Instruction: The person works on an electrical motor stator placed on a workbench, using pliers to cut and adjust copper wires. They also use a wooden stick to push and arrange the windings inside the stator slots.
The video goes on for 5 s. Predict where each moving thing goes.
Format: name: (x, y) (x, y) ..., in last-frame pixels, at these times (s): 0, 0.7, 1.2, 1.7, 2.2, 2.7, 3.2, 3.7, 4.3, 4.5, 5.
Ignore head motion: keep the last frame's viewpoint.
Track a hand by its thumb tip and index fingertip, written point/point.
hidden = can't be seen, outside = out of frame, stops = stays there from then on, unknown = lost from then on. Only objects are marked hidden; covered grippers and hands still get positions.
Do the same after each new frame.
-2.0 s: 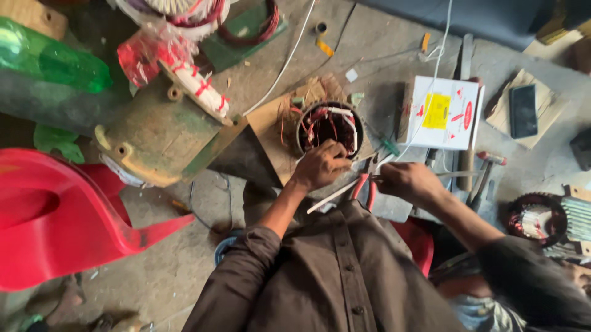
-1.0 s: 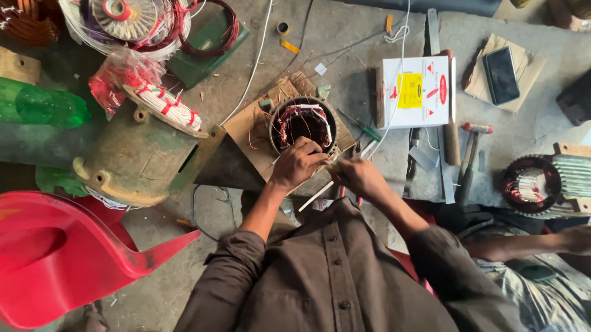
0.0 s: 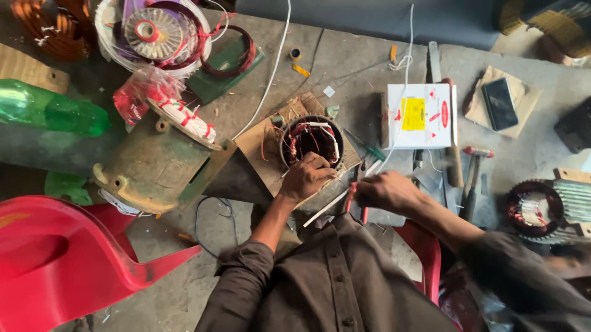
saw-blade knife with yellow taped handle: (392, 189) (364, 173) (383, 129) (358, 173) (347, 187) (376, 195) (382, 184) (383, 217) (348, 201) (334, 191) (336, 194)
left hand: (334, 180)/(333, 174) (331, 177)/(334, 172) (327, 178)/(330, 174) (331, 177)/(331, 173) (335, 176)/(337, 170) (337, 173)/(334, 170) (328, 178)/(331, 174) (310, 206)/(313, 195) (287, 176)/(298, 167) (289, 174)/(293, 167) (289, 169)/(292, 164)
right hand: (362, 199)/(363, 194) (339, 185)/(348, 179) (341, 181)/(336, 174) (337, 186)/(342, 178) (336, 184)/(342, 189) (361, 188)/(360, 194) (332, 197)/(331, 179) (340, 226)/(343, 219) (305, 195)/(314, 186) (291, 185)/(300, 178) (298, 185)/(307, 179)

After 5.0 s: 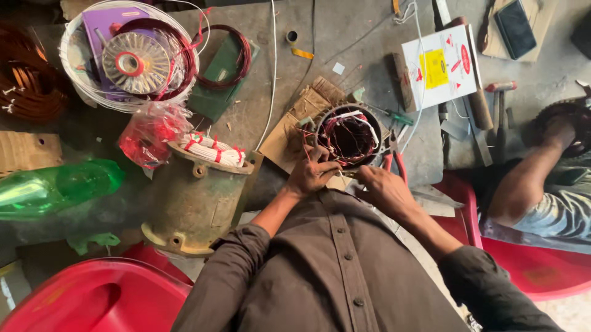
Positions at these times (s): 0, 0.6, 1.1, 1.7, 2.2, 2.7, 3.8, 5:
saw-blade knife with yellow taped handle: (399, 187) (401, 181) (383, 209) (342, 184) (367, 211) (352, 192) (372, 189) (377, 156)
right hand: (356, 187)/(363, 179) (339, 183)/(346, 176) (349, 199)/(360, 199) (331, 186)/(342, 189) (344, 193)/(356, 180) (343, 190)/(357, 174) (350, 191)/(342, 179) (351, 181)/(355, 171)

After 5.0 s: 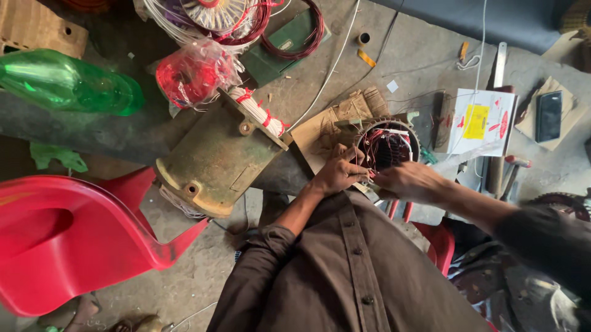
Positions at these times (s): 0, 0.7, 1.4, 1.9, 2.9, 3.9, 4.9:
saw-blade knife with yellow taped handle: (416, 180) (433, 166) (398, 195) (433, 226) (454, 228) (459, 197) (390, 181)
left hand: (368, 181)/(372, 173) (377, 181)/(378, 172) (375, 179)/(377, 173) (378, 181)/(380, 175) (382, 185)/(386, 178) (386, 185)/(390, 179) (379, 180)/(380, 173)
right hand: (380, 194)/(387, 187) (378, 193)/(375, 177) (381, 198)/(391, 190) (378, 217)/(381, 200) (401, 215)/(403, 199) (387, 197)/(385, 186) (376, 176)/(379, 175)

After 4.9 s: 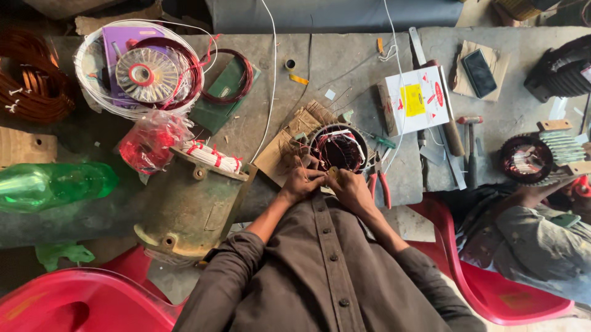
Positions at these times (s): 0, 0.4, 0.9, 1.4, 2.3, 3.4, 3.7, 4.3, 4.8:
saw-blade knife with yellow taped handle: (342, 177) (384, 137) (398, 157) (365, 194) (375, 205) (363, 181) (360, 202) (379, 202) (370, 205)
right hand: (327, 177)/(331, 175) (337, 182)/(335, 169) (336, 182)/(335, 167) (350, 191)/(350, 179) (335, 199)/(332, 179) (342, 188)/(337, 179) (325, 193)/(331, 176) (336, 203)/(335, 178) (345, 199)/(353, 193)

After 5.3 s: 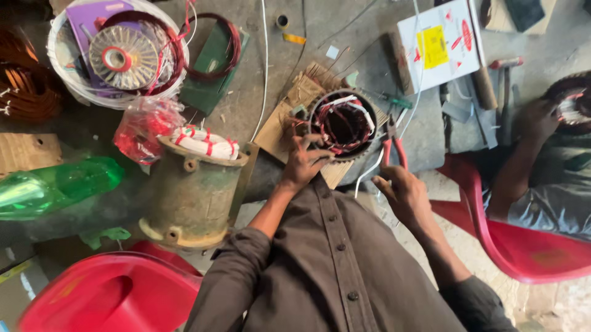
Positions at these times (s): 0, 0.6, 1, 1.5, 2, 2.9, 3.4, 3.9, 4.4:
saw-blade knife with yellow taped handle: (402, 189) (446, 151) (458, 76) (409, 88) stops
red-handled pliers: (392, 145) (392, 145) (392, 145) (397, 148) (422, 171) (477, 192) (478, 179) (534, 146) (541, 146)
long white insulating sleeve: (368, 172) (368, 172) (368, 172) (368, 172) (372, 157) (468, 163) (450, 148) (452, 159) (452, 162)
left hand: (330, 161)/(331, 153) (335, 162)/(334, 151) (339, 222)/(325, 229) (357, 188)/(354, 182) (384, 180)/(379, 183) (509, 167)/(507, 164) (500, 160)/(496, 149) (497, 174)/(502, 158) (491, 174)/(490, 163)
right hand: (378, 179)/(383, 175) (431, 163)/(429, 144) (492, 83)/(492, 79) (395, 161)/(401, 153) (435, 174)/(425, 172) (482, 219)/(474, 203) (479, 205)/(469, 195) (498, 170)/(508, 177) (497, 173)/(511, 176)

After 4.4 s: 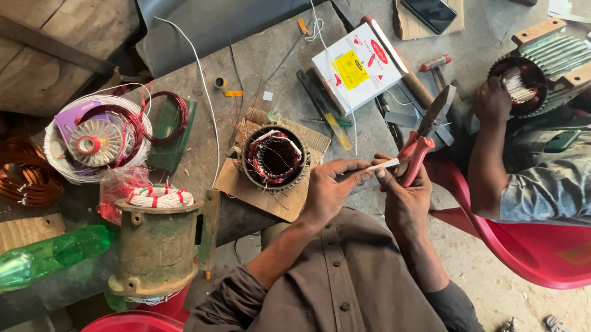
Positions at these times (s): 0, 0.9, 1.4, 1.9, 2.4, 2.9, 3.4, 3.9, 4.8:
red-handled pliers: (423, 136) (368, 186) (363, 175) (368, 180) (357, 175) (349, 176) (368, 172) (354, 157) (354, 157)
long white insulating sleeve: (369, 170) (346, 150) (336, 162) (338, 165) hidden hidden hidden hidden hidden
short white sleeve piece: hidden hidden (358, 150) (358, 150) (358, 150) (366, 108) (379, 110) (342, 160) (274, 144)
left hand: (370, 174)/(369, 164) (345, 152)/(345, 148) (345, 159)/(344, 155) (353, 160)/(351, 158) (349, 150)/(343, 155) (359, 120)/(350, 109) (371, 129)/(356, 128) (346, 178)/(337, 174) (305, 163)/(301, 153)
right hand: (382, 172)/(397, 172) (360, 216)/(356, 193) (354, 208)/(363, 199) (347, 210)/(364, 203) (354, 186)/(353, 171) (338, 185)/(341, 176) (367, 168)/(377, 163) (343, 179)/(336, 173) (319, 156)/(315, 153)

